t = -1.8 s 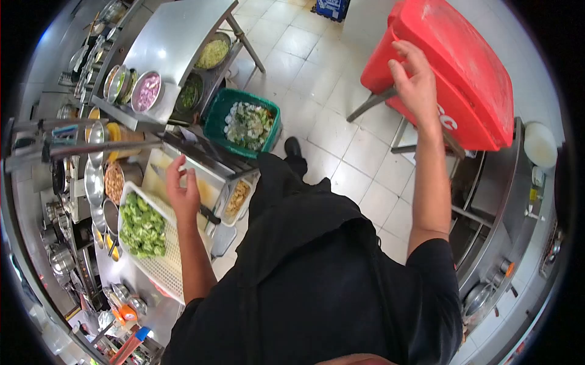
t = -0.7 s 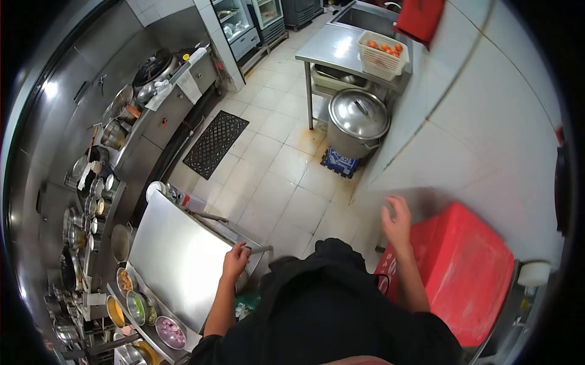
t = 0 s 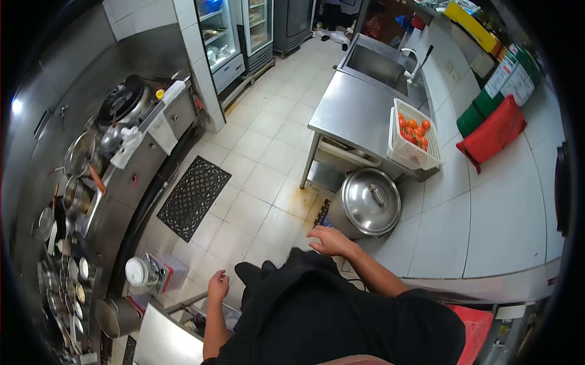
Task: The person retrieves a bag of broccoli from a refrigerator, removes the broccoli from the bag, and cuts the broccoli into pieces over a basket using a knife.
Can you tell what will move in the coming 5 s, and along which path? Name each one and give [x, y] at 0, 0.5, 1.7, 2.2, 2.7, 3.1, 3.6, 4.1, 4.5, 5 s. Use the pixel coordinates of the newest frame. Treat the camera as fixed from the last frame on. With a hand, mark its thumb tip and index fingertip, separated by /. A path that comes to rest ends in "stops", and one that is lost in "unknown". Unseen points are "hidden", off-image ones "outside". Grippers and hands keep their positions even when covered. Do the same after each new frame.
glass refrigerator door: [217, 32] [217, 32] [217, 32] [217, 32] [200, 16] [202, 15] [225, 5] [263, 10] [266, 20] [266, 20]
left hand: [227, 277]/[224, 271] [216, 190]/[214, 187] [188, 108]/[188, 110] [228, 104]/[226, 109] [239, 98]/[236, 103] [254, 111]/[254, 116] [226, 111]/[225, 114] [233, 100]/[231, 104] [227, 94]/[225, 98] [222, 78]/[220, 82]
right hand: [312, 244]/[309, 236] [282, 146]/[281, 143] [223, 33]/[222, 33] [190, 5]/[189, 4] [182, 7]/[180, 6] [182, 8]/[179, 7] outside [259, 3]/outside [266, 61]/[268, 61] [207, 53]/[207, 50]

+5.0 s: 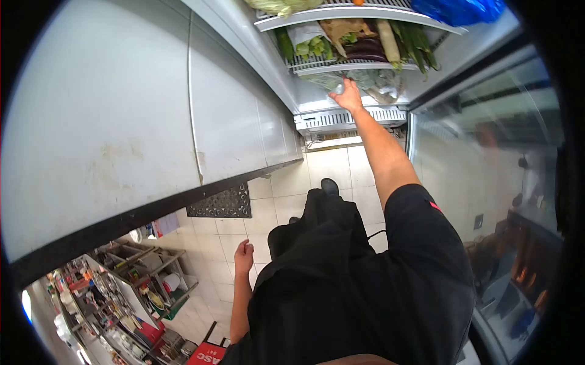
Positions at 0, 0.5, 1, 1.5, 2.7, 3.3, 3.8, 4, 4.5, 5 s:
clear plastic bag of broccoli: [336, 82] [337, 84] [334, 95] [325, 123] [282, 225] [225, 298] [182, 293] [172, 300] [141, 327] [127, 325]
left hand: [251, 245]/[248, 240] [267, 274]/[265, 270] [269, 267]/[266, 263] [258, 281]/[256, 277] [270, 285]/[268, 281] [270, 317]/[267, 314] [239, 323]/[239, 321] [220, 333]/[220, 331] [220, 339]/[222, 337] [213, 346]/[214, 345]
right hand: [330, 94]/[345, 75] [338, 82]/[338, 78] [346, 96]/[352, 99] [345, 121]/[349, 125] [294, 228]/[290, 226] [225, 290]/[223, 291] [182, 290]/[180, 290] [171, 300]/[171, 300] [121, 330]/[121, 330] [115, 333]/[114, 333]

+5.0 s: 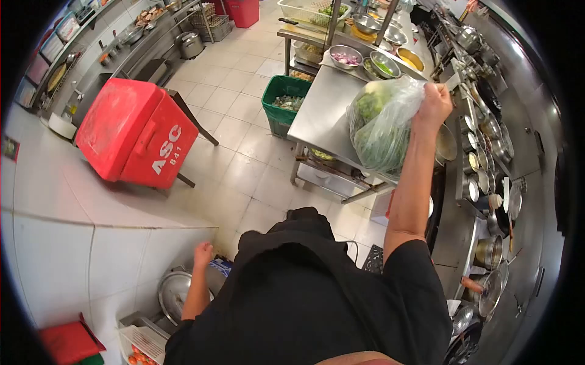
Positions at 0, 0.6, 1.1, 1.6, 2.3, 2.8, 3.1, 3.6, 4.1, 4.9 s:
clear plastic bag of broccoli: [386, 123] [347, 74] [338, 58] [336, 43] stops
black-handled kitchen knife: [300, 23] [300, 23] [300, 23] [300, 23] [301, 27] [293, 35] [301, 45] [296, 43] [281, 50] hidden
left hand: [210, 246]/[210, 244] [192, 165]/[194, 164] [231, 80]/[234, 78] [267, 28]/[272, 24] [279, 25]/[285, 23] [268, 21]/[272, 24] [275, 1]/[277, 3] [281, 5]/[282, 6] [274, 9]/[275, 10] [258, 34]/[261, 35]
right hand: [427, 88]/[432, 95] [351, 83]/[350, 85] [330, 83]/[333, 79] [326, 86]/[338, 87] [272, 32]/[274, 37] [272, 35]/[274, 38] [284, 43]/[295, 41] [278, 41]/[289, 38] [264, 51]/[275, 49] [288, 7]/[290, 9]

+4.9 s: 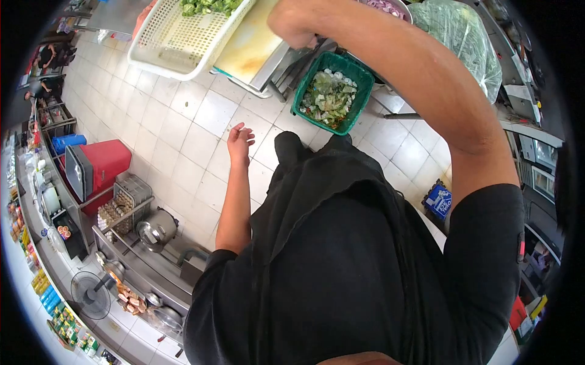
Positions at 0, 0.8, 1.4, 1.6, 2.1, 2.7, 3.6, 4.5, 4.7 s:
clear plastic bag of broccoli: [462, 41] [462, 41] [462, 41] [462, 41] [477, 65] [480, 73] [461, 58] [457, 57] [462, 50]
black-handled kitchen knife: hidden [369, 134] [466, 172] [478, 170] [476, 147] [474, 119] [490, 143] [473, 146] [475, 150]
head of broccoli: hidden hidden hidden hidden hidden hidden [483, 99] [464, 90] [465, 85]
left hand: [246, 130]/[244, 124] [242, 141]/[241, 136] [447, 108]/[450, 97] [493, 114]/[503, 107] [487, 98]/[488, 95] [513, 80]/[511, 83] [471, 20]/[477, 19] [461, 85]/[473, 78] [465, 78]/[471, 69]
right hand: [307, 43]/[309, 43] [377, 149]/[379, 157] [453, 190]/[452, 187] [471, 185]/[466, 186] [474, 163]/[471, 162] [479, 142]/[473, 139] [493, 157]/[489, 155] [470, 160]/[467, 160] [472, 163]/[469, 163]

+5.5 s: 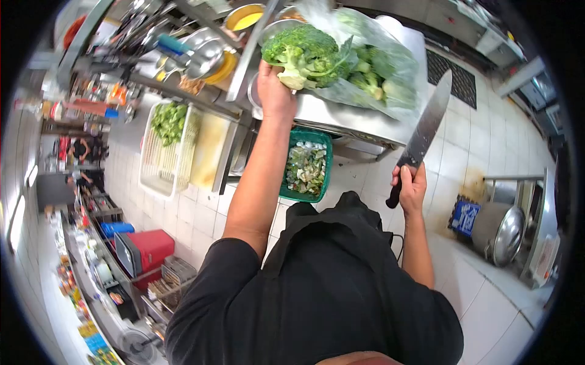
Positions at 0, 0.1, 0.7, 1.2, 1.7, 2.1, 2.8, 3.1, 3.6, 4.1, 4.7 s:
black-handled kitchen knife: [422, 139] [400, 134] [212, 191] [166, 178] [150, 174] [149, 181] [151, 185] [151, 182] [152, 183] [147, 181] [147, 180]
head of broccoli: [306, 57] [276, 72] [156, 179] [162, 164] [164, 163] [164, 163] [154, 164] [150, 166] stops
left hand: [282, 59]/[280, 47] [248, 78]/[251, 64] [147, 185]/[145, 178] [154, 163]/[155, 158] [156, 157]/[159, 150] [157, 157]/[161, 149] [148, 158]/[147, 151] [151, 169]/[148, 161] stops
right hand: [406, 165]/[404, 163] [390, 170]/[388, 166] [236, 222]/[223, 200] [181, 196]/[172, 176] [158, 187]/[154, 170] [151, 197]/[152, 180] [154, 196]/[155, 180] [156, 193]/[153, 177] [155, 197]/[155, 181] stops

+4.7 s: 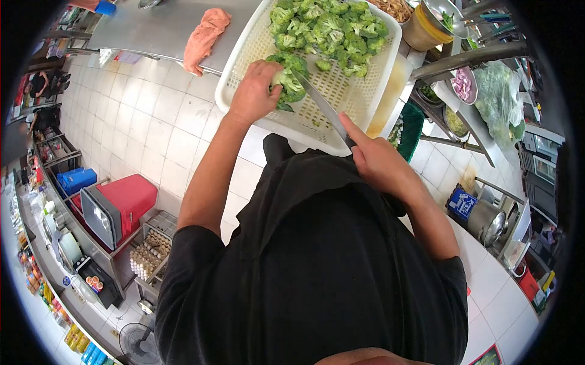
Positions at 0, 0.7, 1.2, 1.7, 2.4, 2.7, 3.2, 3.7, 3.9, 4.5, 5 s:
black-handled kitchen knife: [327, 111] [324, 109] [354, 107] [330, 123] [338, 107] [331, 101] [338, 106] [353, 114] [351, 113] [340, 113] [352, 118]
head of broccoli: [287, 79] [288, 80] [286, 79] [289, 79] [295, 82] [295, 82] [295, 80] [293, 80] [295, 81] [293, 83] [307, 86]
left hand: [277, 86]/[281, 69] [278, 86]/[283, 69] [270, 81]/[278, 65] [274, 84]/[281, 67] [278, 88]/[290, 72] [277, 85]/[289, 71] [285, 83]/[283, 66] [282, 81]/[279, 66] [282, 82]/[282, 67] [281, 80]/[281, 69] [296, 84]/[299, 71]
right hand: [359, 149]/[347, 115] [350, 142]/[334, 105] [375, 145]/[369, 108] [364, 163]/[350, 128] [373, 149]/[349, 111] [368, 140]/[339, 100] [364, 146]/[343, 105] [373, 141]/[360, 106] [379, 158]/[366, 118] [364, 145]/[347, 109] [373, 147]/[361, 113]

